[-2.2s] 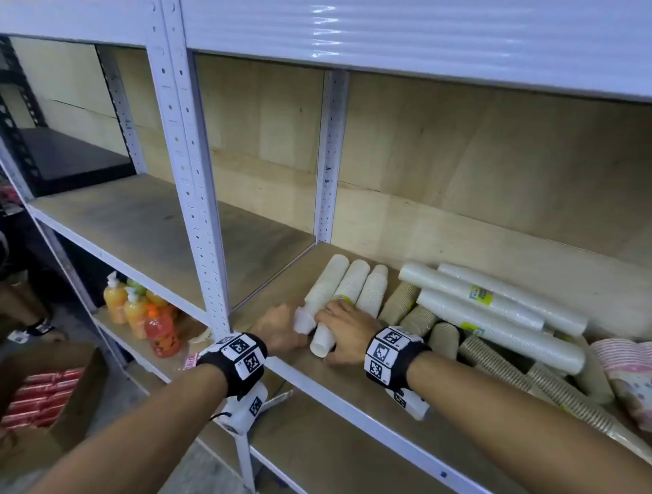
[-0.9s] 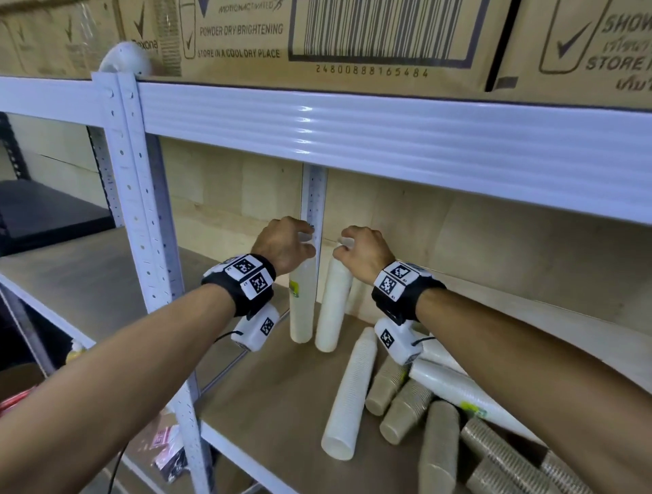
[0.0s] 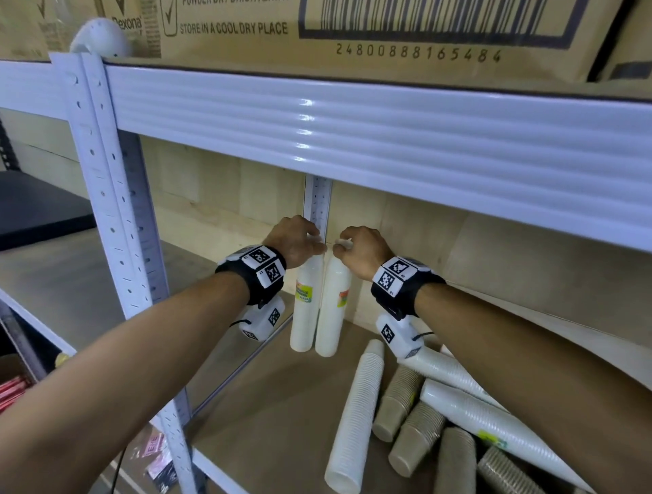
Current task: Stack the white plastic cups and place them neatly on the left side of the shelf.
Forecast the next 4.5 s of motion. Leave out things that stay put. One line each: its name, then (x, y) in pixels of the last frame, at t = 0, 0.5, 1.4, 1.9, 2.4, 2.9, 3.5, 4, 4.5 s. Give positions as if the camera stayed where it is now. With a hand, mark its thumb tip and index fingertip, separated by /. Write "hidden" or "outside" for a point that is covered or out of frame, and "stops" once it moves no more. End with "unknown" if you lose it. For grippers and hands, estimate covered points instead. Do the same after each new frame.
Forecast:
tall stack of white plastic cups: (306, 297) (306, 299) (315, 307) stops
tall stack of white plastic cups: (334, 301) (335, 300) (351, 329) stops
tall stack of white plastic cups: (357, 416) (357, 416) (357, 416) (357, 416) (362, 429) (360, 425) (375, 391) (351, 324) (320, 304)
tall stack of white plastic cups: (496, 432) (496, 432) (496, 432) (496, 432) (516, 440) (524, 443) (506, 395) (411, 323) (366, 294)
left hand: (326, 245)/(318, 232) (322, 246)/(318, 246) (342, 226)/(337, 210) (399, 312)/(393, 297) (382, 419)/(356, 379) (384, 438)/(356, 376) (383, 404)/(372, 349) (354, 351)/(337, 307) (325, 335)/(307, 297)
right hand: (338, 247)/(346, 256) (335, 249)/(333, 234) (353, 265)/(362, 234) (417, 349)/(422, 312) (455, 426)/(456, 382) (462, 422)/(457, 385) (449, 381)/(443, 347) (386, 304)/(397, 281) (350, 258)/(364, 241)

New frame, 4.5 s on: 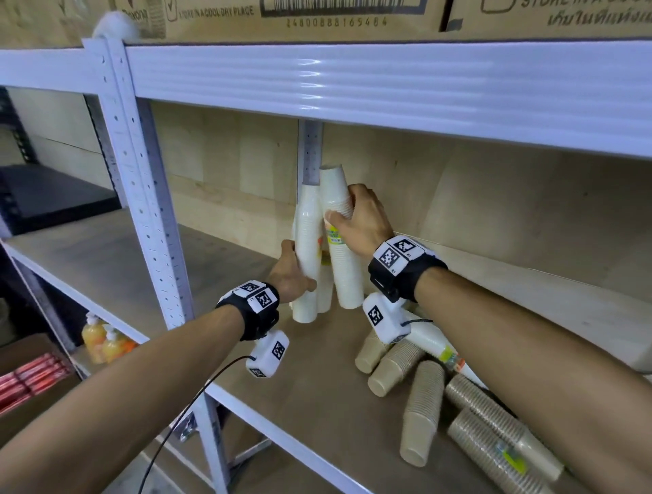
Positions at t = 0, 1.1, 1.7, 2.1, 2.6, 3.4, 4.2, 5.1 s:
tall stack of white plastic cups: (307, 253) (302, 279) (300, 281) (299, 281) (300, 281) (294, 269) (297, 259) (297, 259)
tall stack of white plastic cups: (341, 237) (328, 279) (326, 282) (325, 282) (325, 283) (318, 271) (324, 263) (324, 263)
tall stack of white plastic cups: (480, 329) (480, 329) (480, 329) (480, 329) (480, 329) (480, 329) (480, 329) (511, 336)
left hand: (314, 284)/(299, 254) (315, 270)/(300, 242) (310, 228)/(305, 230) (309, 227)/(309, 226) (314, 228)/(316, 219) (306, 218)/(308, 205) (325, 193)/(327, 184) (452, 325)/(455, 302)
right hand: (331, 211)/(344, 199) (320, 235)/(335, 225) (325, 227)/(331, 221) (330, 228)/(334, 222) (331, 228)/(335, 222) (319, 219)/(324, 209) (333, 210)/(346, 198) (492, 324)/(501, 300)

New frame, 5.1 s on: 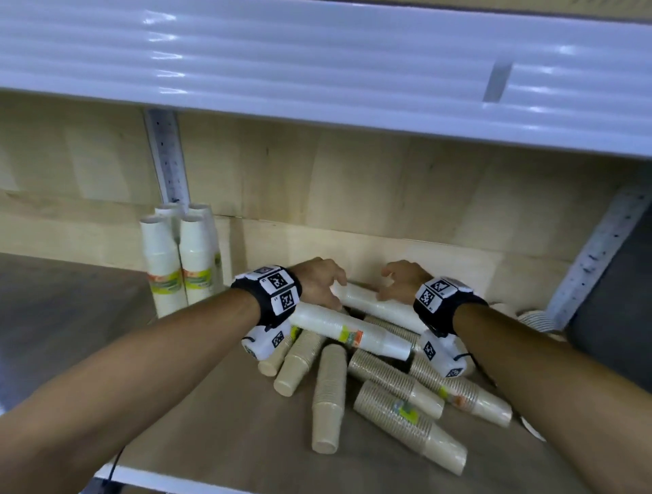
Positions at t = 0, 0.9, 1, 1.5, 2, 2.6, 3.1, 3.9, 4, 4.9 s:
tall stack of white plastic cups: (344, 329) (347, 329) (344, 326) (303, 273) (211, 260) (164, 306) (163, 316) stops
tall stack of white plastic cups: (387, 309) (385, 302) (385, 297) (377, 259) (267, 243) (202, 295) (201, 311) (192, 317) (192, 317) (196, 312)
left hand: (343, 307)/(345, 283) (331, 337)/(344, 314) (327, 335)/(340, 311) (300, 294)/(297, 264) (224, 280)/(221, 255) (176, 331)/(170, 303) (179, 305)/(162, 275) (157, 258)/(156, 249) stops
right hand: (378, 296)/(383, 272) (382, 321)/(383, 296) (383, 317)/(385, 293) (372, 278)/(381, 254) (260, 271)/(275, 243) (193, 332)/(206, 293) (185, 328)/(197, 291) (171, 256)/(186, 243) stops

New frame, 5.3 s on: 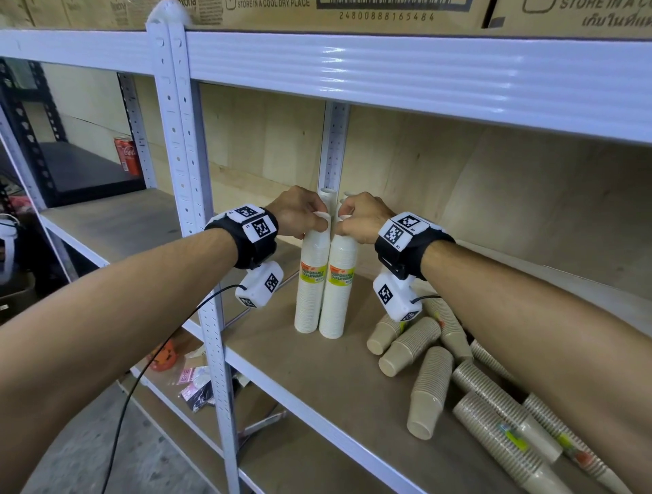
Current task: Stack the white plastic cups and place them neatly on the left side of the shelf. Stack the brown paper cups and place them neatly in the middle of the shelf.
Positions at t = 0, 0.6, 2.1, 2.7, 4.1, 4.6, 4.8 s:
tall stack of white plastic cups: (313, 273) (300, 262) (301, 256) stops
tall stack of white plastic cups: (339, 277) (324, 265) (336, 255) stops
stack of brown paper cups: (387, 331) (387, 331) (387, 331) (397, 320) (391, 309) stops
stack of brown paper cups: (409, 346) (409, 346) (405, 348) (402, 345) (423, 316) stops
left hand: (324, 226)/(326, 219) (309, 216)/(311, 207) (387, 315)/(391, 294) (377, 343)/(384, 322) (401, 286)/(406, 276) stops
right hand: (338, 230)/(339, 219) (323, 221)/(325, 209) (410, 345)/(409, 318) (393, 373)/(389, 338) (418, 296)/(434, 284) (414, 292)/(423, 273) (411, 285)/(427, 279)

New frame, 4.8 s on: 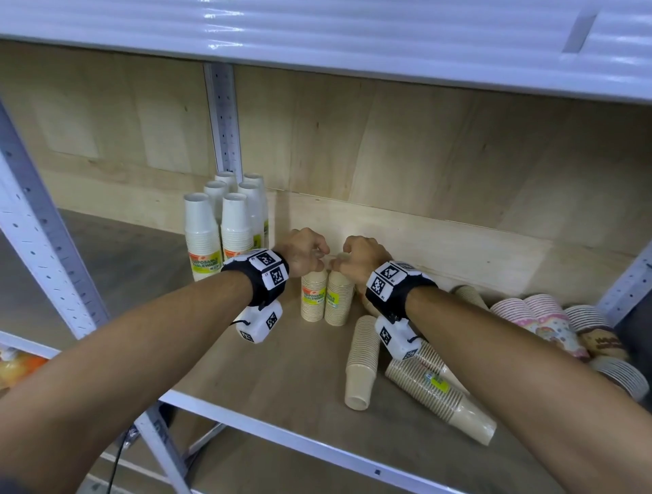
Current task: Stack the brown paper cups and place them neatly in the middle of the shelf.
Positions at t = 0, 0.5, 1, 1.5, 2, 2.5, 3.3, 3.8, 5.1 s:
stack of brown paper cups: (314, 290) (311, 288) (303, 262) (306, 253) (310, 258) stops
stack of brown paper cups: (339, 293) (336, 287) (325, 257) (326, 248) (331, 257) stops
stack of brown paper cups: (362, 363) (362, 363) (362, 363) (362, 363) (362, 363) (362, 363) (358, 359) (333, 316) (327, 296)
left hand: (322, 265)/(328, 252) (319, 262)/(326, 254) (307, 241)/(315, 230) (302, 233)/(313, 225) (326, 246)/(328, 222) (367, 332)/(358, 303) (371, 371)/(359, 336) (342, 314)/(332, 296) (340, 269)/(333, 258)
right hand: (330, 262)/(345, 253) (332, 265)/(334, 251) (331, 247)/(325, 235) (328, 240)/(325, 227) (346, 258)/(352, 231) (366, 301)/(376, 273) (367, 313)/(369, 290) (376, 280)/(376, 269) (348, 272)/(363, 262)

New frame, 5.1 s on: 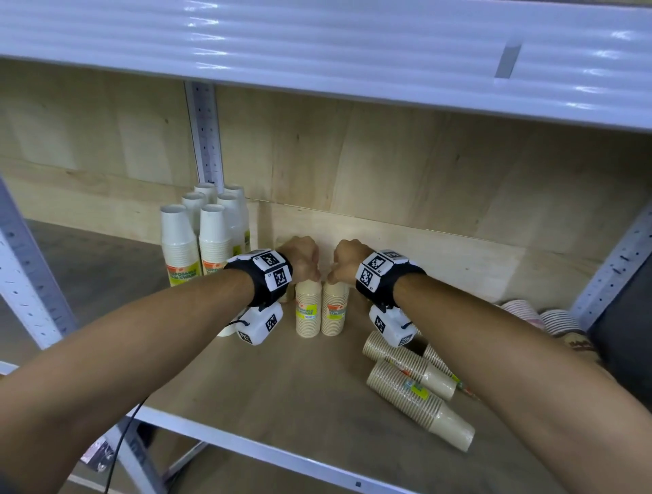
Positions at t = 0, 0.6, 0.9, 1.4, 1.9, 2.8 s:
stack of brown paper cups: (308, 306) (308, 304) (299, 297) (277, 286) stops
stack of brown paper cups: (334, 304) (335, 303) (327, 296) (303, 287) stops
left hand: (320, 279)/(314, 268) (319, 278)/(316, 268) (310, 272)/(307, 260) (287, 258)/(286, 253) (297, 241)/(299, 218) (419, 366)/(426, 348)
right hand: (329, 282)/(343, 272) (338, 280)/(335, 269) (327, 274)/(329, 261) (303, 266)/(309, 255) (323, 268)/(323, 249) (435, 403)/(458, 399)

